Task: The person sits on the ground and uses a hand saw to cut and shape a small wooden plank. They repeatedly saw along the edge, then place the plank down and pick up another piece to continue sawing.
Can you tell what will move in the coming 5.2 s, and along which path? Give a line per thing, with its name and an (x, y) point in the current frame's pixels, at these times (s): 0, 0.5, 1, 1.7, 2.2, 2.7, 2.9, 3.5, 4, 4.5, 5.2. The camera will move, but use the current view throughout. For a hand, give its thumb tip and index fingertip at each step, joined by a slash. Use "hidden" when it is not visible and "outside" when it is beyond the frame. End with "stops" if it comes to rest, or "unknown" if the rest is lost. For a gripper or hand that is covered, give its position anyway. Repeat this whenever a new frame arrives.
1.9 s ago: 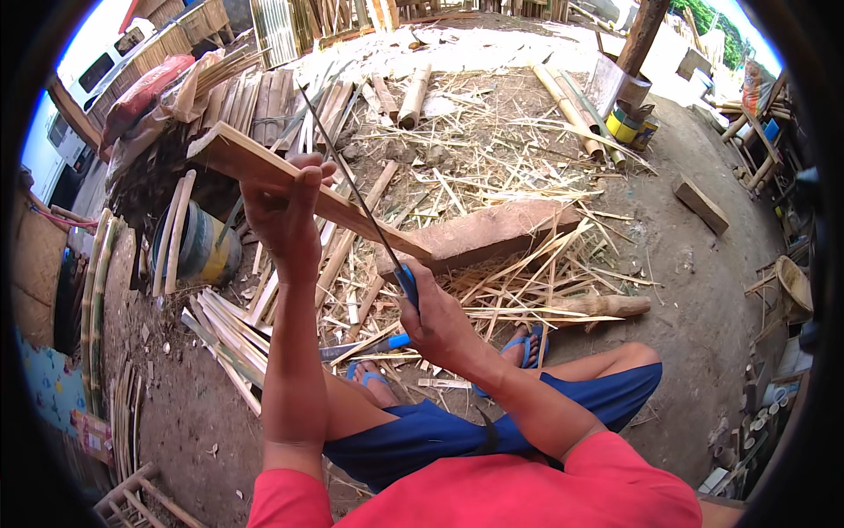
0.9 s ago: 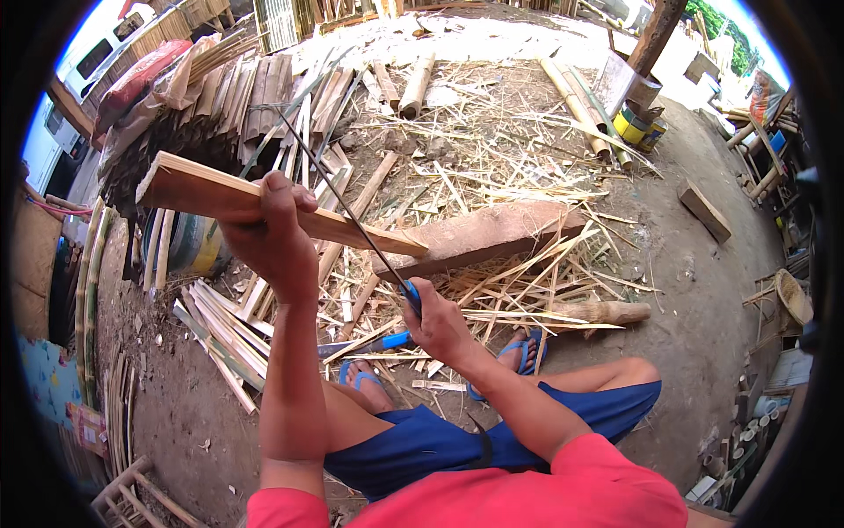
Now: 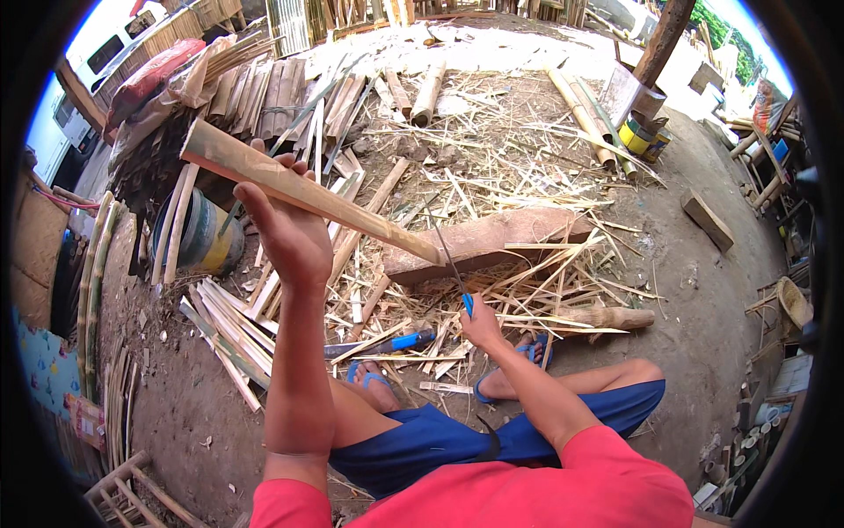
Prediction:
blue-handled machete: (450, 261) (408, 220) (424, 230) (439, 248) (418, 242) (407, 242) (405, 241) (419, 274) (345, 300) (344, 304) (370, 280)
split bamboo slat: (314, 198) (327, 212) (315, 214) (315, 211) (310, 215) (316, 202) (311, 205) (271, 167) (268, 338) (248, 327) (248, 327)
split bamboo slat: (369, 214) (369, 214) (369, 214) (369, 214) (369, 214) (369, 214) (369, 214) (369, 214) (369, 214) (369, 214) (267, 229)
left hand: (244, 188)/(264, 156) (320, 200)/(333, 183) (287, 179)/(304, 192) (310, 185)/(305, 169) (301, 185)/(303, 177) (352, 186)/(343, 184) (341, 188)/(333, 184) (310, 194)/(288, 192) (303, 365)/(292, 371) (297, 335)/(284, 325) (332, 298)/(325, 295)
right hand: (463, 311)/(473, 304) (440, 296)/(448, 277) (439, 286)/(448, 270) (453, 298)/(462, 289) (436, 297)/(445, 285) (428, 300)/(436, 288) (439, 305)/(447, 294) (447, 323)/(454, 315) (389, 336)/(396, 324) (383, 340)/(391, 331) (404, 331)/(412, 326)

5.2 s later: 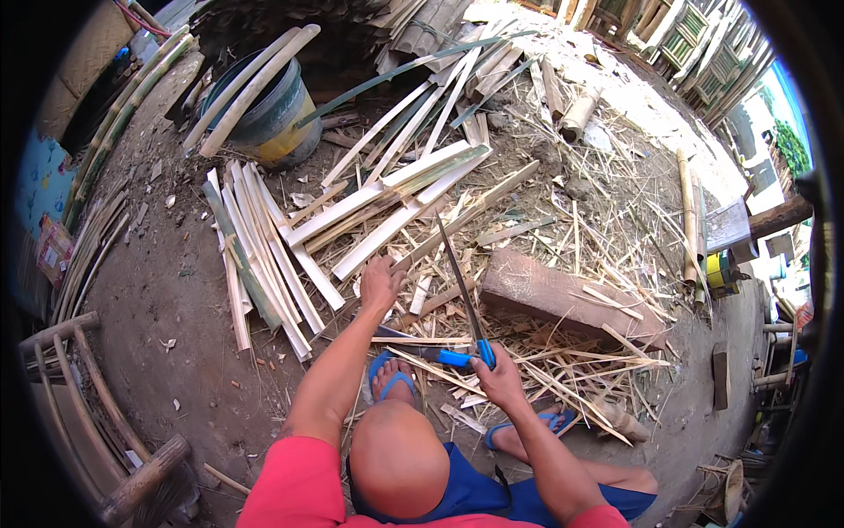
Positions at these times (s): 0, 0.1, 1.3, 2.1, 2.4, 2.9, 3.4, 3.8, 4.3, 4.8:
blue-handled machete: (462, 284) (474, 282) (569, 346) (696, 357) (691, 353) (644, 323) (619, 330) (594, 301) (581, 297) (570, 318)
split bamboo slat: (468, 215) (497, 232) (622, 245) (653, 345) (657, 358) (646, 347) (634, 368) (636, 345) (625, 293) (602, 310)
left hand: (402, 275)/(395, 265) (392, 256)/(386, 238) unknown
right hand: (473, 360)/(480, 356) (482, 364)/(490, 358) (538, 403)/(543, 395) (640, 456)/(658, 435) (640, 448)/(657, 429) (608, 410)/(614, 397) (587, 416)/(604, 400) (564, 373)/(572, 368) (560, 366)/(570, 356) (556, 382)/(571, 371)

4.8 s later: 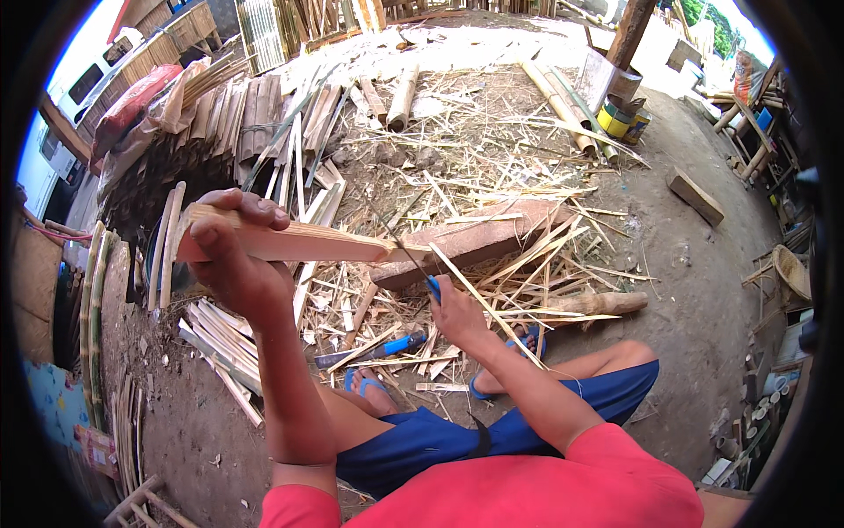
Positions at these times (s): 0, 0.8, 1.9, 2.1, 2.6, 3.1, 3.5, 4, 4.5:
blue-handled machete: (409, 257) (495, 245) (338, 184) (393, 218) (423, 255) (441, 280) (363, 148) (430, 257) (393, 253)
split bamboo slat: (310, 243) (284, 234) (336, 229) (328, 221) (310, 221) (295, 228) (328, 252) stops
left hand: (194, 234)/(233, 198) (161, 262)/(195, 169) (293, 201)/(259, 186) (293, 199)/(264, 183) (240, 207)/(226, 189) (219, 202)/(184, 193) (304, 209)/(256, 177) (304, 217)/(258, 190) (273, 246)/(255, 164)
right hand: (438, 309)/(446, 293) (504, 285)/(513, 278) (424, 300)/(431, 271) (424, 284)/(433, 272) (439, 292)/(447, 284) (456, 322)/(465, 311) (434, 297)/(442, 266) (456, 295)/(461, 279) (421, 311)/(427, 288)

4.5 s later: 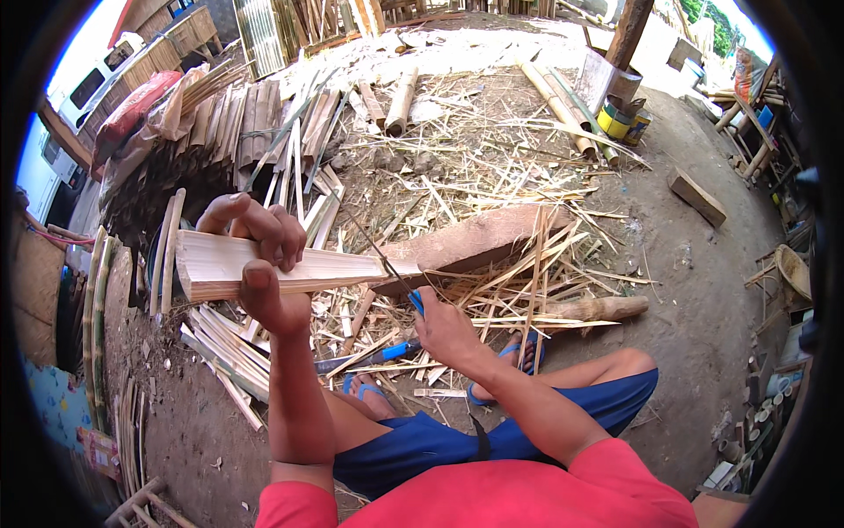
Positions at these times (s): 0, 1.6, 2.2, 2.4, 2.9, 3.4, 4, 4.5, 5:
blue-handled machete: (386, 261) (436, 279) (454, 277) (451, 278) (449, 283) (368, 252) (376, 237) (316, 232) (407, 250)
split bamboo slat: (310, 269) (286, 242) (322, 194) (345, 122) (304, 181) (304, 246) (300, 250) (291, 251) (274, 257)
left hand: (252, 267)/(237, 184) (273, 223)/(255, 202) (242, 213)/(222, 219) (286, 205)/(272, 183) (362, 223)/(356, 212) (267, 214)/(254, 218) (272, 224)/(258, 232) (263, 219)/(250, 230) (227, 228)/(200, 213)
right hand: (414, 319)/(421, 296) (455, 314)/(461, 306) (466, 327)/(471, 325) (462, 331)/(467, 328) (459, 337)/(467, 327) (413, 327)/(418, 303) (404, 313)/(411, 289) (404, 308)/(410, 289) (434, 311)/(441, 292)

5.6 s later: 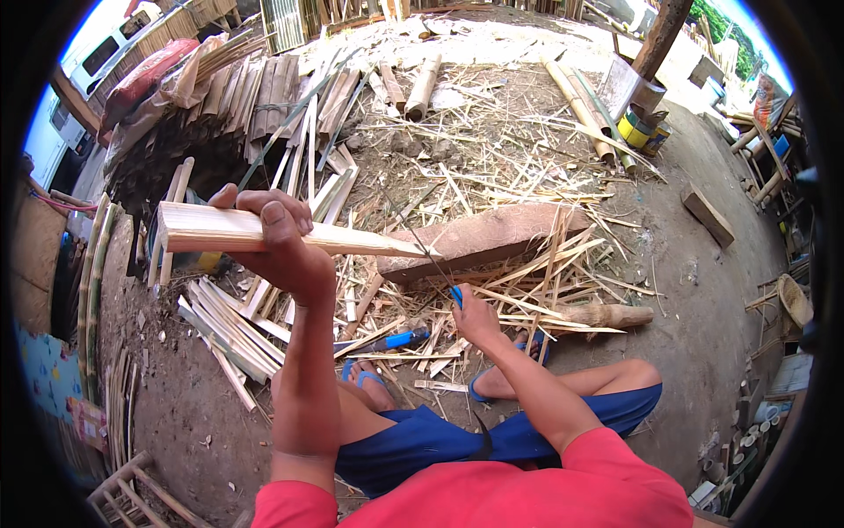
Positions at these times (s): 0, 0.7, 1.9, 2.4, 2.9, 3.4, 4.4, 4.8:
blue-handled machete: (425, 251) (437, 266) (435, 254) (395, 221) (442, 260) (449, 259) (412, 266) (347, 291)
split bamboo slat: (306, 236) (296, 238) (309, 233) (316, 227) (309, 231) (306, 235) (229, 172) (238, 309)
left hand: (268, 199)/(229, 183) (268, 192)/(237, 198) (280, 204)/(275, 168) (304, 196)/(303, 202) (297, 185)/(297, 203) (296, 200)/(292, 212) (265, 199)/(250, 184) (298, 362)/(290, 367)
right hand: (453, 306)/(461, 291) (452, 310)/(461, 300) (443, 294)/(452, 286) (438, 301)/(447, 284) (445, 298)/(455, 288) (451, 300)/(461, 293) (439, 319)/(449, 313) (391, 333)/(399, 324)

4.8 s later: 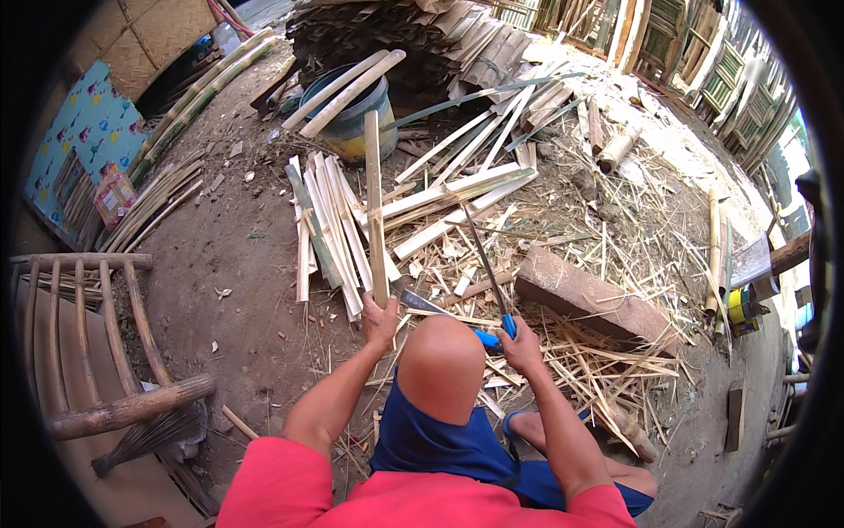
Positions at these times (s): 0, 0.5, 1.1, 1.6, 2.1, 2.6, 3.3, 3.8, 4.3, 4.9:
blue-handled machete: (488, 271) (472, 276) (497, 284) (562, 280) (682, 245) (735, 249) (628, 252) (589, 300) (585, 310) (582, 216)
split bamboo slat: (376, 211) (347, 221) (351, 224) hidden hidden hidden hidden hidden hidden hidden
pale split bamboo slat: (462, 215) (462, 215) (475, 221) (476, 156) (617, 233) (623, 246) (622, 232) (607, 248) (592, 232) (584, 242)
left hand: (394, 297)/(378, 294) (375, 277)/(364, 263) (420, 267)/(415, 255) (503, 80)/(488, 67) (747, 271)/(724, 208) (749, 288)/(732, 237) (752, 269)/(728, 211) (745, 274)/(719, 203) (720, 233)/(679, 163) (698, 237)/(664, 168)
right hand: (500, 331)/(508, 329) (484, 329)/(492, 326) (499, 343)/(505, 341) (546, 356)/(558, 342) (640, 376)/(664, 352) (666, 377)/(683, 361) (608, 327)/(608, 326) (580, 327)/(587, 327) (569, 346)/(576, 345) (579, 340)/(600, 322)

